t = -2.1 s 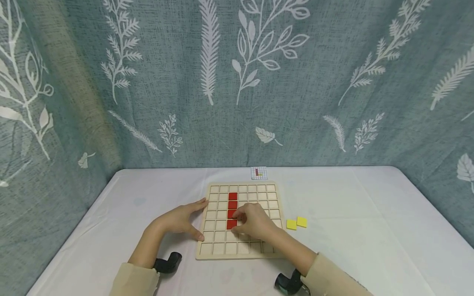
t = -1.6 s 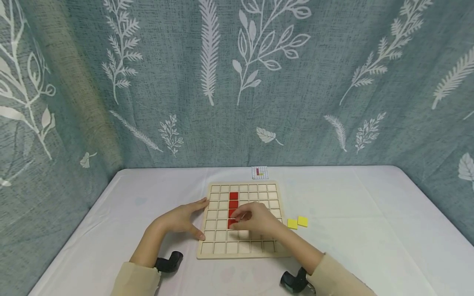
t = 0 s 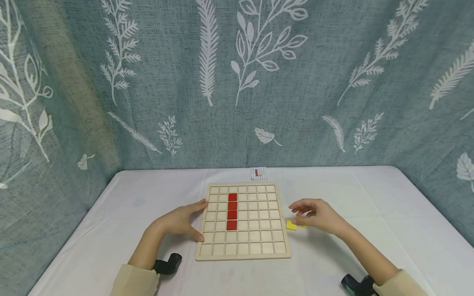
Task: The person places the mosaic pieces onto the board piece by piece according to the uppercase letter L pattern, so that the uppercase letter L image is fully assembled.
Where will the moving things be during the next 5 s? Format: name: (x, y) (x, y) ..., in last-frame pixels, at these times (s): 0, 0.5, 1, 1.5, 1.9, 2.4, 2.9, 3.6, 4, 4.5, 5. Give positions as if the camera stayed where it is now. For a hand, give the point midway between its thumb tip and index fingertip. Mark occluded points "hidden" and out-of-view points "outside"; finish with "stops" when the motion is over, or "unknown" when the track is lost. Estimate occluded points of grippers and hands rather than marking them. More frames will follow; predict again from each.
yellow square mosaic tile: (302, 224) (302, 224) (302, 221) (302, 221) (302, 221) (303, 219) (303, 217) (294, 216) (276, 215) (254, 216) (244, 223)
right hand: (280, 212) (288, 215) (290, 219) (291, 219) (291, 220) (292, 220) (293, 217) (283, 216) (266, 215) (244, 217) (235, 221)

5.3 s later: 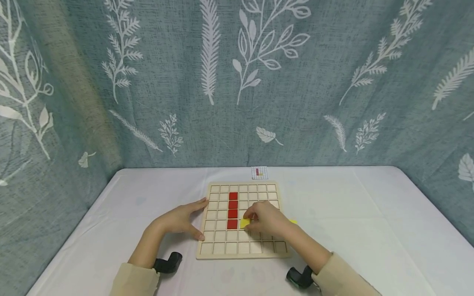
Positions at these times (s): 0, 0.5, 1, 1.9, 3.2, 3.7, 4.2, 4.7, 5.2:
right hand: (235, 221) (234, 222) (233, 219) (265, 213) (283, 215) (281, 220) stops

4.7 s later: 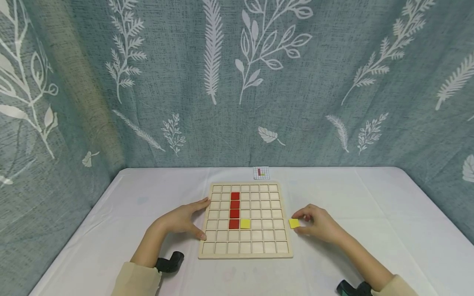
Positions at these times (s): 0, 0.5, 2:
yellow square mosaic tile: (294, 223) (296, 220) (265, 218)
right hand: (283, 221) (285, 220) (254, 219)

